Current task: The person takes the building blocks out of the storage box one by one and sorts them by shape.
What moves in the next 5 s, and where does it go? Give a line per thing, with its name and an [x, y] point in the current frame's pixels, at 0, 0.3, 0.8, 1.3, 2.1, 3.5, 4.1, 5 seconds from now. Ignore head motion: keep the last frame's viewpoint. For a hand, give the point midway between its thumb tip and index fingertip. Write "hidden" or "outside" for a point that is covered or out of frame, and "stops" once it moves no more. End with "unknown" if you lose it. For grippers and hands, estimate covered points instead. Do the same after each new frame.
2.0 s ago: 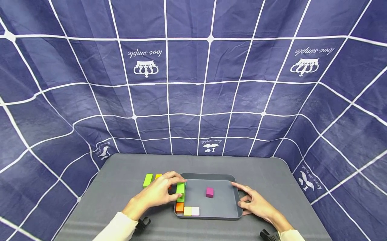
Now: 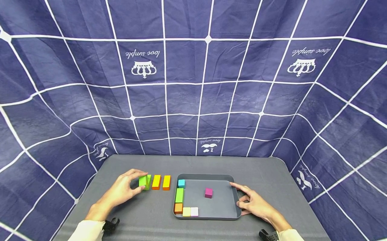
left hand: [142, 183] [139, 182] [135, 181] [135, 183] [135, 183] [167, 190] [176, 198] [177, 200]

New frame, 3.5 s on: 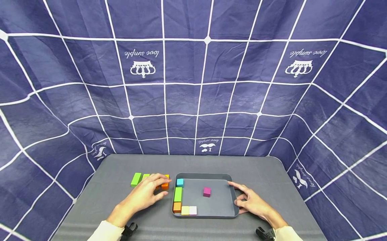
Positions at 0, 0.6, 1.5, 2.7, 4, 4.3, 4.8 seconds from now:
left hand: [166, 190] [174, 197] [176, 199] [177, 199] [177, 195] [177, 193] [175, 191]

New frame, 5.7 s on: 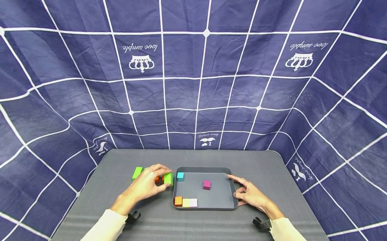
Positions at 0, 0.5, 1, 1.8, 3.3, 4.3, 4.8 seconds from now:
green rectangular block: [168, 179] [160, 176] [151, 174] [137, 171] [129, 173] stops
left hand: [167, 180] [158, 178] [149, 175] [134, 173] [126, 176] [143, 172] [165, 181]

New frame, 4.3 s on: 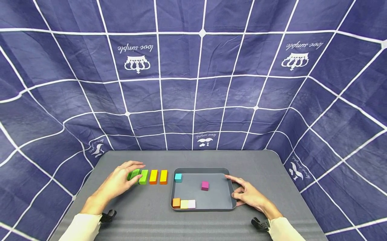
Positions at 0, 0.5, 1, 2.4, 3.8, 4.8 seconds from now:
magenta cube: [205, 186] [205, 186] [205, 186] [204, 186] [188, 184] [168, 184]
left hand: [140, 174] [162, 182] [185, 186] [205, 190] [190, 188] [167, 187]

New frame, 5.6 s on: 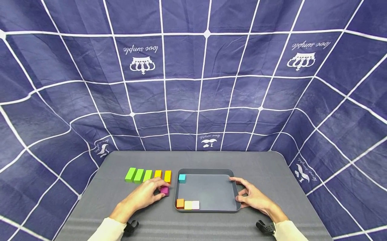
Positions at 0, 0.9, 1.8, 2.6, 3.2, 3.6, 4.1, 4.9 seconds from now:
cyan cube: [182, 178] [182, 178] [182, 178] [182, 178] [182, 180] [180, 179] [179, 179] [171, 179]
left hand: [164, 193] [164, 195] [179, 184] [182, 183] [182, 182] [180, 181] [178, 181] [171, 181]

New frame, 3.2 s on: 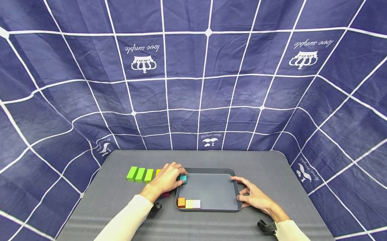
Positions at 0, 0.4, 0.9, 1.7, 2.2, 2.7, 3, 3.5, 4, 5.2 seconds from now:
cyan cube: [183, 179] [182, 178] [180, 178] [173, 178] [164, 181] [157, 184] [156, 187] [156, 190] stops
left hand: [183, 181] [181, 180] [180, 180] [172, 180] [162, 183] [156, 186] [154, 188] [154, 192] [154, 193] [156, 189]

